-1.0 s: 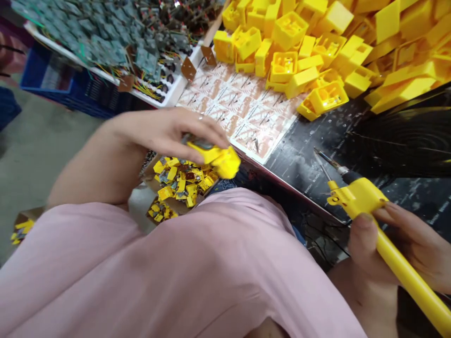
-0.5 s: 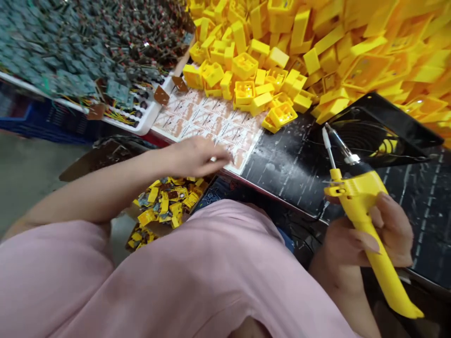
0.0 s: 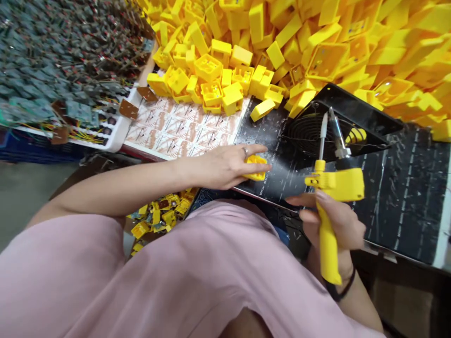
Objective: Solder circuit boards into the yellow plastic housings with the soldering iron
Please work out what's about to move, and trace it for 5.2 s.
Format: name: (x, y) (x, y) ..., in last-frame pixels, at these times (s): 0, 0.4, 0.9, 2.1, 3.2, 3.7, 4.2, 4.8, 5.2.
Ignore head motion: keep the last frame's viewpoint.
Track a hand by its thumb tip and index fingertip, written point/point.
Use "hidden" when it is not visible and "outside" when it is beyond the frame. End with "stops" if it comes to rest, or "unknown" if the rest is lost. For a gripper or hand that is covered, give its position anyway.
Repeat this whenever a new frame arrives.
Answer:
yellow soldering iron: (337, 185) (278, 157) (281, 158) (260, 150) (280, 158) (284, 154) (271, 174) (257, 198) (277, 193)
yellow plastic housing: (256, 168) (255, 180) (255, 176) (246, 171) (253, 176) stops
yellow plastic housing: hidden (228, 158) (222, 160) (230, 167) stops
green circuit board with wires: hidden hidden hidden (79, 48) (205, 154) (212, 161) hidden hidden hidden
left hand: (246, 166)/(267, 156) (228, 163)/(241, 139) (212, 165)/(238, 160) (182, 115)/(187, 86) (202, 154)/(202, 156) (220, 164)/(220, 167) stops
right hand: (290, 200)/(291, 187) (244, 189)/(253, 171) (256, 186)/(259, 171) (238, 175)/(236, 161) (249, 185)/(252, 169) (250, 186)/(255, 167) unknown

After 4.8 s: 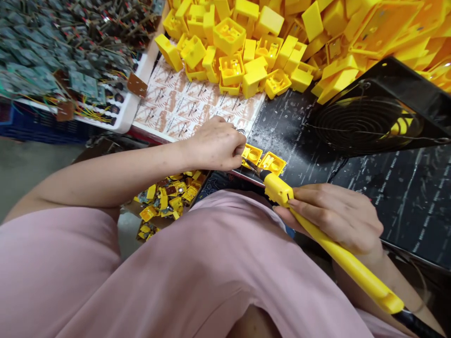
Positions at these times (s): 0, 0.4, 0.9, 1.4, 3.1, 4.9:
yellow soldering iron: (278, 191) (304, 187) (301, 182) (286, 183) (303, 149) (301, 145)
left hand: (236, 154)/(231, 157) (235, 156)/(231, 156) (235, 147)/(234, 150) (239, 147)/(237, 150) (228, 105)/(226, 96) (176, 103)/(181, 97)
right hand: (282, 206)/(290, 215) (298, 203)/(309, 204) (295, 192)/(319, 175) (281, 194)/(295, 203) (266, 178)/(274, 165) (260, 175)/(269, 152)

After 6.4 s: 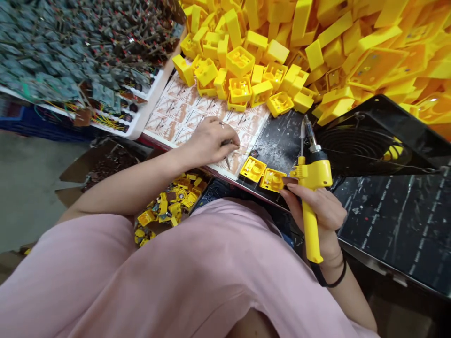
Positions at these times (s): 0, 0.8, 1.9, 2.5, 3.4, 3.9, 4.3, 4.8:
yellow soldering iron: (313, 175) (327, 195) (281, 206) (281, 205) (306, 202) (287, 196) (299, 197) (331, 189)
green circuit board with wires: (228, 144) (233, 158) hidden hidden hidden hidden hidden hidden
left hand: (235, 145)/(235, 148) (242, 158)/(240, 160) (242, 158)/(234, 168) (245, 158)/(234, 171) (245, 161)/(239, 166) (243, 158)/(240, 159) (244, 158)/(239, 159) (246, 169)/(247, 154)
right hand: (282, 187)/(285, 188) (339, 200)/(359, 186) (276, 217)/(291, 226) (279, 218)/(292, 226) (300, 213)/(313, 212) (283, 204)/(298, 214) (299, 211)/(309, 215) (304, 215)/(318, 193)

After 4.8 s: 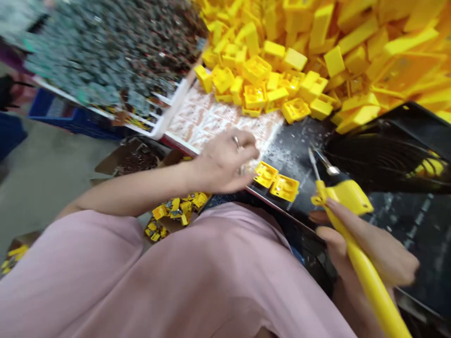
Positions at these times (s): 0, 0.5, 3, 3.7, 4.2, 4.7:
yellow soldering iron: (347, 200) hidden (314, 219) (317, 219) (320, 213) (316, 221)
yellow plastic housing: (285, 188) hidden (268, 179) stops
yellow plastic housing: (265, 175) (198, 180) hidden hidden hidden hidden
left hand: (256, 172)/(258, 157) (205, 168)/(220, 146) (263, 165)/(260, 167) (264, 165)/(258, 167) (252, 163)/(251, 154) (255, 170)/(252, 175)

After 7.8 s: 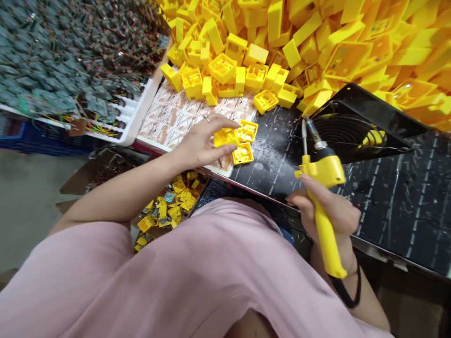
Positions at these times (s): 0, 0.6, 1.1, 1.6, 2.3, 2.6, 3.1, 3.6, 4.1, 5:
yellow soldering iron: hidden (267, 134) (276, 148) (290, 155) (259, 144) (260, 148) (289, 160) (287, 175) (285, 190) (285, 191)
yellow plastic housing: (225, 139) (209, 144) (222, 153) (237, 165) stops
yellow plastic housing: (242, 153) (245, 150) (257, 168) (263, 172) (253, 165) (253, 173) (257, 170) stops
green circuit board with wires: hidden hidden hidden hidden hidden (194, 145) (198, 147) (204, 149) (219, 157) hidden
left hand: (235, 148)/(237, 127) (221, 154)/(213, 126) (223, 159)/(239, 147) (148, 107)/(138, 102) unknown

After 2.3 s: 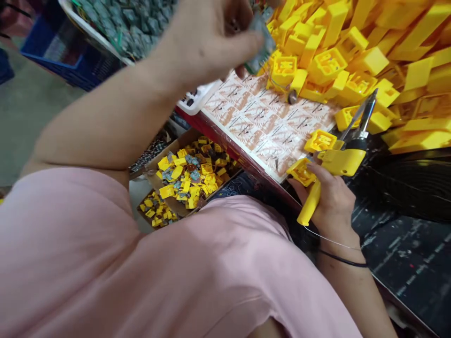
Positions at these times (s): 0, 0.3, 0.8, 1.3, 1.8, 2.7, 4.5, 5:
yellow soldering iron: (341, 162) (338, 167) (382, 194) (371, 209) (360, 223) (355, 223) (371, 235) (407, 210)
yellow plastic housing: (315, 180) (312, 188) (322, 187) stops
green circuit board with wires: hidden (252, 135) (260, 140) (270, 145) (279, 158) hidden hidden (279, 171)
right hand: (297, 177)/(306, 162) (293, 183)/(303, 168) (328, 193)/(338, 198) unknown

